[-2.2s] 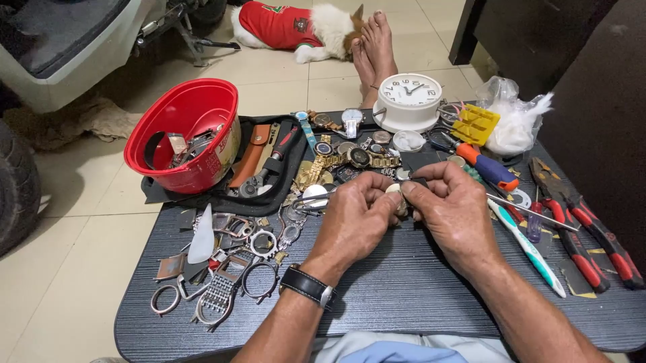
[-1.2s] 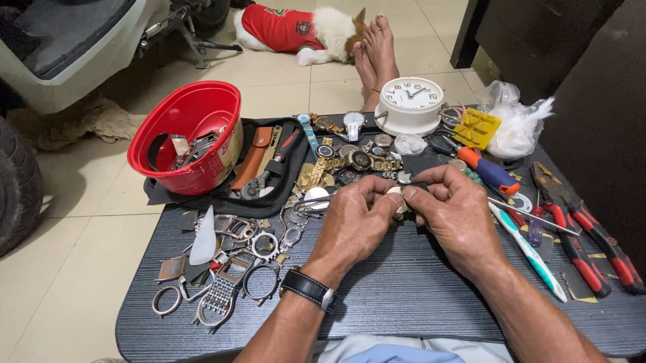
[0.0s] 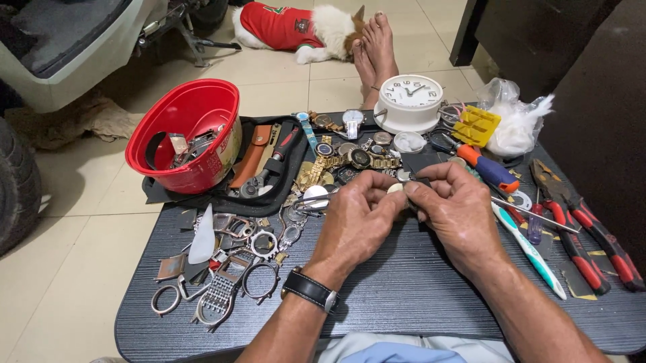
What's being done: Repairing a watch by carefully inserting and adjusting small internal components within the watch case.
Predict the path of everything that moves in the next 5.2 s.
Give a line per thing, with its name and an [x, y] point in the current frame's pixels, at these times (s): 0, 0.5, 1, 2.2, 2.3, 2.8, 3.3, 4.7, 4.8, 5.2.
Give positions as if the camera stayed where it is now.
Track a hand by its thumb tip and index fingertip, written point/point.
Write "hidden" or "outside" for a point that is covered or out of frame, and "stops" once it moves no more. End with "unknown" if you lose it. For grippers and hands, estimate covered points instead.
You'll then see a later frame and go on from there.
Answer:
small dark sandpaper square: [420, 182] [411, 186] [417, 184] [415, 185] [420, 183] [417, 184] [419, 181] [409, 190] stops
left hand: [397, 196]/[394, 188] [385, 190]/[387, 183] [388, 194]/[391, 188] [386, 194]/[388, 189] [395, 196]/[394, 195] [389, 192]/[388, 191] [393, 197]/[391, 195] [378, 187]/[380, 185] stops
right hand: [410, 184]/[422, 176] [402, 191]/[415, 181] [407, 189]/[420, 178] [404, 189]/[415, 180] [409, 187]/[420, 177] [407, 186]/[417, 178] [410, 183]/[420, 176] [400, 194]/[412, 183] stops

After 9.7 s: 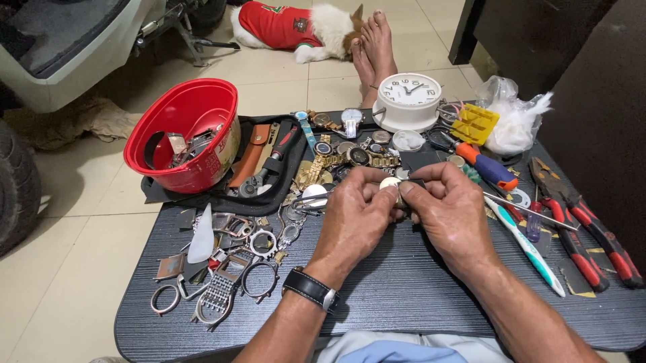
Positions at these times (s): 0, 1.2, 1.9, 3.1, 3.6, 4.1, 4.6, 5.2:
small round cream watch dial: [391, 188] [389, 187] [388, 185] [396, 188] [377, 176] [375, 177] [378, 179] [380, 181]
small dark sandpaper square: [414, 184] [410, 184] [411, 184] [420, 181] [408, 191] [400, 220] stops
thin metal rod: [529, 212] [529, 212] [529, 212] [529, 212] [529, 212] [529, 212] [451, 180] [449, 180]
left hand: [388, 192]/[385, 180] [385, 191]/[382, 180] [385, 192]/[385, 177] [391, 196]/[393, 185] [371, 180]/[366, 165] [369, 183]/[365, 168] [379, 185]/[377, 165] [380, 186]/[378, 167]
right hand: [404, 187]/[415, 177] [400, 188]/[412, 179] [400, 189]/[412, 179] [412, 183]/[424, 175] [405, 193]/[418, 180] [412, 195]/[411, 191] [461, 187]/[470, 185] [450, 201]/[453, 201]

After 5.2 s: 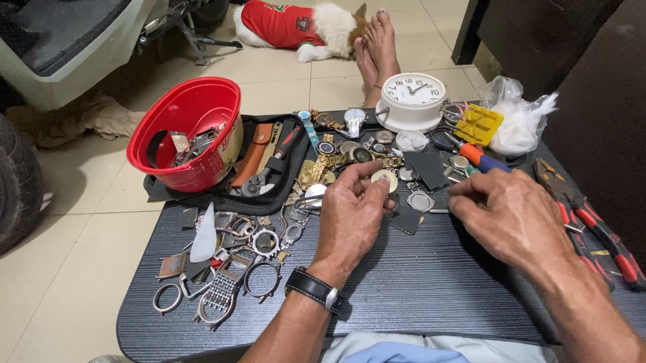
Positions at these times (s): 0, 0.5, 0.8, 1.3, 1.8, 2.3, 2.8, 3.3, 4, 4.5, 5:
small round cream watch dial: [385, 180] [386, 183] [386, 182] [388, 183] [388, 183] [361, 174] [366, 176] stops
thin metal rod: [454, 180] [453, 189] [478, 199] [489, 202] [482, 203] [464, 200] [472, 241] stops
green and white toothbrush: hidden hidden [524, 248] [513, 237] [507, 242] [507, 248] [495, 243] stops
yellow plastic watch holder: [478, 125] [478, 125] [478, 125] [478, 125] [478, 125] [478, 125] [478, 125] [478, 125] [516, 129] [536, 114] [529, 105]
left hand: [385, 186]/[382, 166] [387, 187]/[384, 166] [387, 187]/[384, 166] [388, 187]/[385, 167] [388, 188]/[385, 166] [360, 179]/[358, 160] [367, 181]/[362, 162] stops
right hand: [455, 201]/[458, 201] [469, 197]/[476, 201] [496, 191]/[495, 190] [519, 216]/[523, 211] [498, 215]/[507, 214] [472, 205]/[486, 202] [490, 195]/[505, 181] [489, 159]/[512, 141] [534, 139]/[556, 122] [568, 117]/[566, 111] [555, 101]/[562, 103]

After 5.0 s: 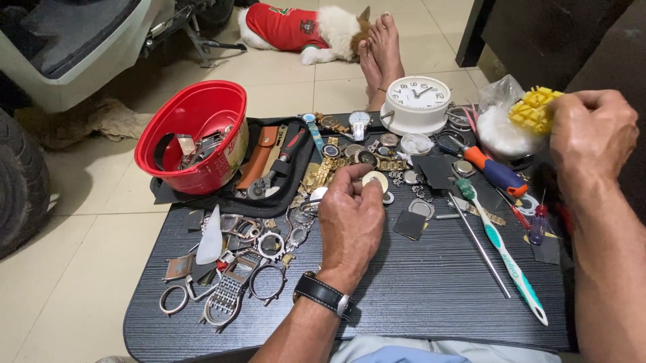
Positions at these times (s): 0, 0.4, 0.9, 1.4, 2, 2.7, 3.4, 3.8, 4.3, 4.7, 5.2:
yellow plastic watch holder: [536, 110] [483, 121] [449, 139] stops
pink tweezers: [471, 119] [471, 119] [471, 119] [478, 118] [491, 110] [513, 96] [429, 180] [423, 186] [416, 193] [409, 199] [407, 198]
left hand: [375, 186]/[371, 169] [376, 186]/[372, 170] [375, 187]/[371, 169] [375, 186]/[371, 170] [376, 188]/[372, 170] [376, 185]/[375, 166] [374, 184]/[373, 169] [376, 180]/[375, 178] [372, 185]/[373, 169] [371, 180]/[375, 169] [374, 177]/[383, 179]
right hand: [563, 107]/[569, 109] [512, 115]/[519, 104] [486, 133]/[483, 134] [479, 135]/[485, 138] [474, 132]/[483, 132] [505, 105]/[506, 117] [419, 184]/[425, 170] [454, 151]/[454, 143] [453, 151]/[455, 143] [405, 209]/[405, 192] [408, 207]/[400, 191]

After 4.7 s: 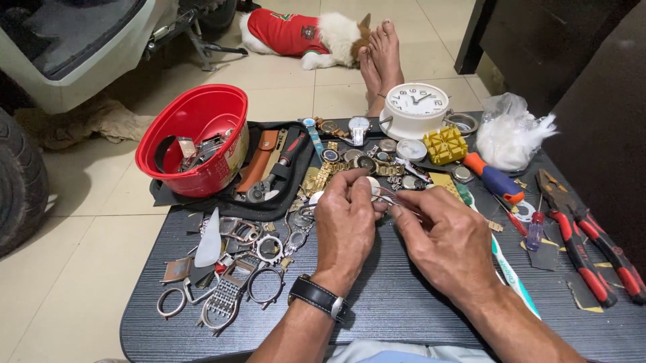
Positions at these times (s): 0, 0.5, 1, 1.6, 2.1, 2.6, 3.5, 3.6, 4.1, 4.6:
pink tweezers: [402, 203] [399, 201] [406, 197] [403, 205] [410, 191] [401, 203] [404, 197] [403, 198] [404, 198] [413, 186]
small white cotton wad: [376, 192] [379, 192] [377, 185] [378, 194] [388, 184] [383, 193] [385, 188] [384, 189] [385, 189] [395, 180]
left hand: [366, 185]/[370, 174] [369, 182]/[378, 184] [367, 188]/[372, 178] [361, 194]/[381, 187] [363, 199]/[370, 172] [367, 195]/[370, 175] [367, 197]/[381, 180] [366, 198]/[375, 175] [377, 203]/[373, 174] [384, 202]/[377, 184]
right hand: [399, 213]/[400, 197] [402, 211]/[395, 195] [405, 203]/[405, 191] [403, 212]/[396, 193] [414, 202]/[410, 190] [405, 210]/[399, 197] [413, 209]/[405, 197] [415, 211]/[405, 198] [413, 210]/[404, 199] [420, 201]/[418, 192]

